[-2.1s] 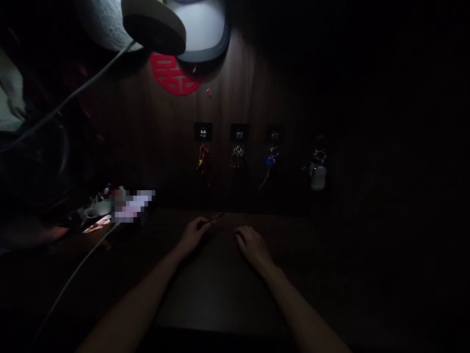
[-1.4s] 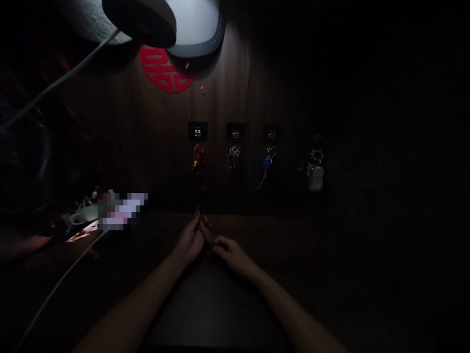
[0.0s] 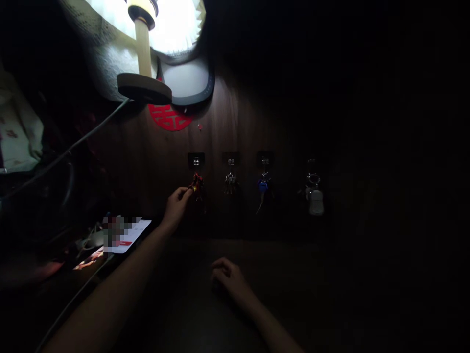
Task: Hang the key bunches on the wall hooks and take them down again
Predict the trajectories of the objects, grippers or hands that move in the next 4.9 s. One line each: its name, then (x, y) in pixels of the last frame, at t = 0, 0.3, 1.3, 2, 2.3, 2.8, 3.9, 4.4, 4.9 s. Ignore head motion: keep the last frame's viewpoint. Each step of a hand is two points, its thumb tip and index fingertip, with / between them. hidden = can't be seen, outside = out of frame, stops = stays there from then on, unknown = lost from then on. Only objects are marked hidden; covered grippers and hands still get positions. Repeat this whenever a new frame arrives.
key with reddish strap: (192, 190) (196, 178) (195, 177) hidden hidden hidden hidden hidden hidden
left hand: (193, 190)/(193, 193) (196, 174)/(197, 178) (192, 176)/(193, 175) (195, 185)/(193, 183) (188, 206)/(187, 204) (202, 275)/(204, 274) (185, 274)/(192, 269) (159, 260)/(162, 238) (173, 253)/(179, 239)
right hand: (212, 269)/(212, 270) (212, 268)/(213, 273) (213, 270)/(214, 277) (214, 272)/(214, 278) (213, 274)/(214, 280) (214, 285)/(209, 288) (250, 265)/(246, 269) (272, 259)/(269, 234) (245, 258)/(241, 248)

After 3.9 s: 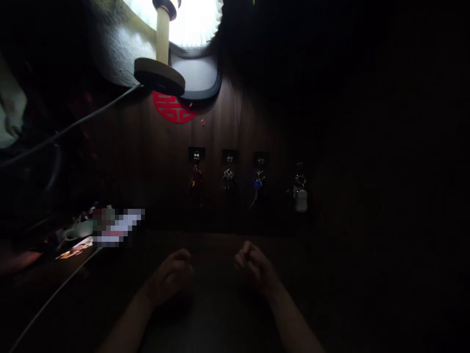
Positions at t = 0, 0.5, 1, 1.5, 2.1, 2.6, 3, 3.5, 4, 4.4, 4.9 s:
silver keys with black fobs: (228, 178) (228, 178) (228, 178) (228, 178) (228, 178) (227, 179) (227, 179) (225, 179) (228, 175) (227, 174) (222, 168)
left hand: (185, 261)/(191, 257) (159, 247)/(161, 227) (173, 241)/(178, 229) (205, 180)/(192, 170) (200, 179)/(198, 176) (200, 174)/(199, 180) unknown
right hand: (247, 251)/(243, 255) (267, 245)/(264, 224) (240, 246)/(236, 238) (228, 261)/(222, 257) (218, 185)/(210, 172) (208, 165)/(197, 157) (206, 165)/(197, 159) (238, 179)/(231, 167) (241, 184)/(236, 169) (239, 175)/(231, 160) (241, 171)/(230, 161)

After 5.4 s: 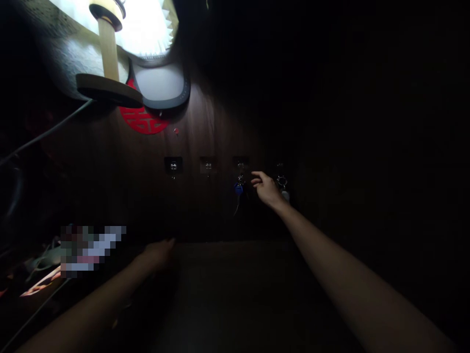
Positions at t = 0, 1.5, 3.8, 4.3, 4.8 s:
key bunch with blue tags: (239, 187) (236, 172) hidden (198, 289) (198, 289)
key bunch with white fob: (284, 193) hidden (285, 197) (231, 246) (212, 278)
left hand: (178, 263)/(179, 246) (251, 174)/(250, 176) (297, 185)/(292, 186) (246, 242)/(242, 244) (173, 266)/(176, 256)
right hand: (258, 186)/(249, 174) (252, 180)/(242, 168) (291, 178)/(281, 168) (291, 182)/(281, 170) (264, 255)/(251, 235)

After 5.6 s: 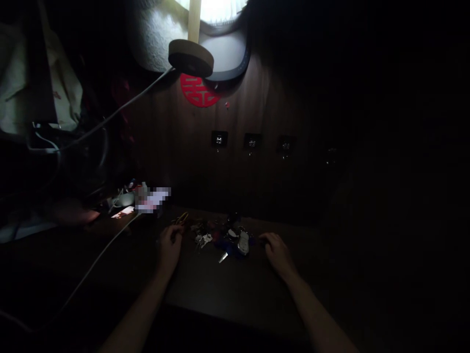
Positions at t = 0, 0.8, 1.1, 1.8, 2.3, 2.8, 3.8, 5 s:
red and yellow key bunch: (180, 222) (193, 218) (199, 218) (193, 225) (193, 226) (191, 227) (191, 227) (184, 225)
key bunch with white fob: (243, 242) (243, 242) (243, 242) (243, 242) (243, 242) (243, 242) (243, 242) (257, 247)
left hand: (178, 232)/(182, 231) (194, 234)/(198, 218) (195, 237)/(203, 221) (195, 231)/(197, 235) (197, 232)/(189, 250) (197, 237)/(192, 259) (162, 220)/(177, 238) (195, 231)/(196, 223)
right hand: (269, 246)/(257, 240) (267, 246)/(255, 238) (268, 246)/(256, 239) (268, 246)/(257, 238) (261, 242)/(258, 245) (263, 241)/(260, 260) (267, 237)/(261, 249) (263, 243)/(259, 249)

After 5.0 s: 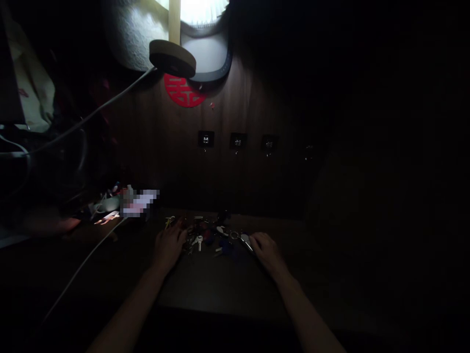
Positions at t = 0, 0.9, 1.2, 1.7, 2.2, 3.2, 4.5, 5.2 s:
key bunch with white fob: (245, 241) (247, 251) stops
small blue fob keyring: hidden hidden hidden hidden (269, 221) (272, 161) (267, 166) (267, 166)
left hand: (185, 231)/(186, 223) (206, 247)/(212, 242) (201, 243)/(206, 240) (199, 242)/(202, 239) (196, 238)/(198, 238) (195, 238)/(198, 239) (194, 235)/(195, 237) (198, 221)/(203, 215)
right hand: (251, 237)/(247, 243) (248, 236)/(241, 233) (257, 237)/(254, 239) (257, 240)/(255, 238) (266, 219)/(268, 221) (271, 152)/(277, 154) (242, 224)/(240, 224) (235, 238)/(233, 225)

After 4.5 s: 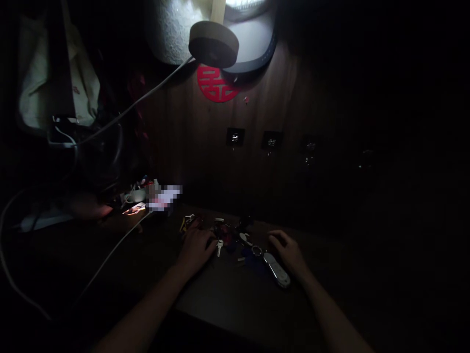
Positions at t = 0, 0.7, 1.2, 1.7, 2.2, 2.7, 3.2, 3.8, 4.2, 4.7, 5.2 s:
key bunch with white fob: (276, 270) (276, 268) (277, 257) (274, 258) (293, 257) stops
left hand: (216, 241)/(216, 242) (220, 225)/(226, 219) (237, 248)/(245, 244) (248, 262)/(248, 259) (226, 234)/(230, 231) (224, 233)/(228, 233) (218, 230)/(221, 230) (220, 240)/(231, 238) (219, 236)/(228, 230) (240, 240)/(244, 240) (243, 240)/(248, 238)
right hand: (270, 236)/(267, 235) (261, 251)/(259, 235) (276, 244)/(272, 240) (266, 244)/(259, 242) (249, 242)/(247, 227) (270, 236)/(269, 247) (274, 236)/(271, 238) (249, 248)/(245, 246) (257, 246)/(251, 239) (249, 236)/(247, 237) (250, 228)/(253, 235)

